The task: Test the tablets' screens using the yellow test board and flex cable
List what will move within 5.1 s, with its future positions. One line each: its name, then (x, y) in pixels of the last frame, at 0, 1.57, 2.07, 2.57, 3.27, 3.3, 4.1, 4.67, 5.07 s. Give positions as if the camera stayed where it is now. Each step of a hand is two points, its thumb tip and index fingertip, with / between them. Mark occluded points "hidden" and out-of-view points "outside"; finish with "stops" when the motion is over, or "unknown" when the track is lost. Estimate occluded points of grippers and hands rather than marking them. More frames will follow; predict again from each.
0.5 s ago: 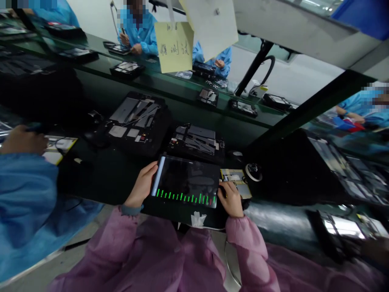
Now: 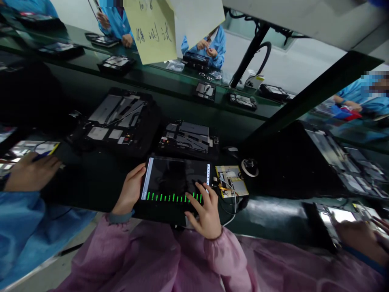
white cable: (235, 213) (235, 213) (235, 213) (235, 213) (235, 213) (235, 213) (243, 223) (247, 231) (252, 240)
orange flex cable: (224, 189) (224, 189) (224, 189) (224, 189) (224, 189) (224, 189) (224, 189) (228, 192) (231, 192)
right hand: (188, 211)/(187, 196) (274, 201)/(272, 185) (233, 180)/(231, 174) (231, 180)/(230, 173) (234, 178)/(229, 173) (234, 178)/(229, 173) (234, 178)/(229, 173) (239, 210)/(233, 203) (233, 205)/(228, 202)

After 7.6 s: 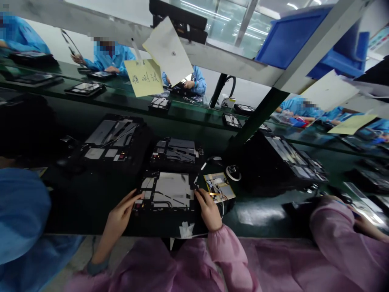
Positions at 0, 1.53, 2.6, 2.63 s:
black tablet screen assembly: (167, 192) (187, 130) (174, 129) (174, 129)
black tablet screen assembly: (176, 151) (179, 151) (165, 198) (165, 198)
left hand: (132, 203)/(139, 194) (162, 164)/(158, 153) (150, 221)/(148, 204) (154, 220)/(152, 201)
right hand: (207, 204)/(195, 191) (206, 130)/(205, 130) (192, 206)/(190, 193) (189, 205)/(188, 191)

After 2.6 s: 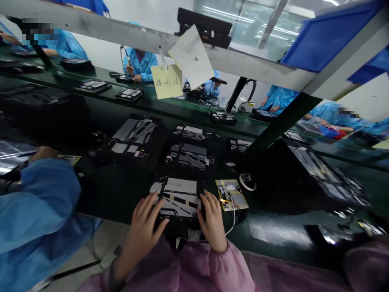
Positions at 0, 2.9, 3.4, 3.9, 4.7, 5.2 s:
black tablet screen assembly: (176, 198) (174, 207) (171, 206) (179, 203) (179, 198) (179, 198)
left hand: (165, 218)/(164, 199) (156, 197)/(158, 186) (150, 223)/(157, 208) (168, 208)/(174, 195) (221, 197)/(220, 197) (219, 200)/(218, 201)
right hand: (199, 208)/(199, 195) (213, 209)/(211, 205) (212, 208)/(206, 200) (219, 202)/(218, 199) (229, 196)/(225, 190) (228, 201)/(224, 193)

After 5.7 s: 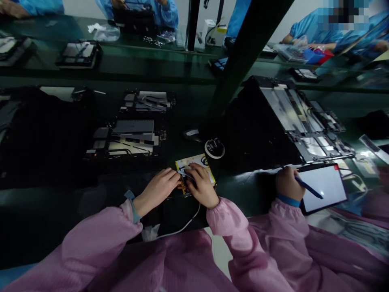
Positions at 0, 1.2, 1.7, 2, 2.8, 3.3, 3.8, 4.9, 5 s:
white cable: (193, 219) (193, 219) (192, 217) (191, 217) (196, 220) (199, 225) stops
left hand: (178, 183)/(177, 183) (178, 182)/(178, 183) (185, 200)/(187, 193) (194, 204)/(198, 202) (182, 204)/(186, 201) (189, 216)/(192, 216) (186, 214)/(192, 213) (183, 199)/(185, 198) (183, 199)/(185, 199)
right hand: (189, 181)/(185, 172) (187, 187)/(180, 182) (215, 194)/(204, 189) (208, 202)/(201, 200) (214, 196)/(210, 183) (213, 208)/(205, 202) (204, 202)/(200, 203) (190, 196)/(186, 198) (190, 197)/(186, 198)

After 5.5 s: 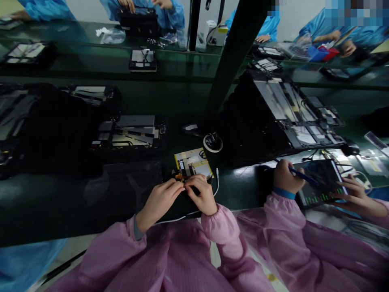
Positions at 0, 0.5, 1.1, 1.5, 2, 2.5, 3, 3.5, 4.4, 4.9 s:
black tablet screen assembly: (125, 186) (125, 186) (125, 186) (125, 186) (125, 186) (125, 186) (125, 186) (123, 185) (109, 196) (113, 189)
left hand: (182, 189)/(182, 190) (182, 189)/(181, 191) (182, 189)/(182, 188) (182, 189)/(181, 194) (182, 190)/(182, 191) (180, 194)/(181, 197) (156, 199)/(160, 185) (116, 203)/(92, 186) (60, 176)/(82, 172) unknown
right hand: (187, 186)/(184, 188) (187, 186)/(184, 189) (187, 187)/(183, 190) (186, 188)/(183, 189) (185, 189)/(182, 190) (195, 158)/(191, 156) (197, 161)/(191, 157) (156, 190)/(154, 177) (157, 192)/(173, 176) unknown

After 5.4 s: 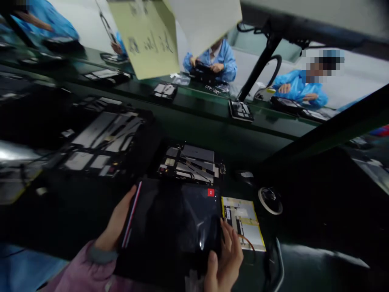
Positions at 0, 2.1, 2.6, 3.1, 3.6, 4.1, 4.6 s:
black tablet screen assembly: (171, 225) (167, 219) (166, 219) (169, 218) (170, 211) stops
right hand: (215, 250)/(234, 231) (215, 241)/(219, 223) (210, 244)/(217, 223) (211, 246)/(218, 226) (179, 265)/(174, 253) (178, 239)/(178, 218) (173, 270)/(167, 250)

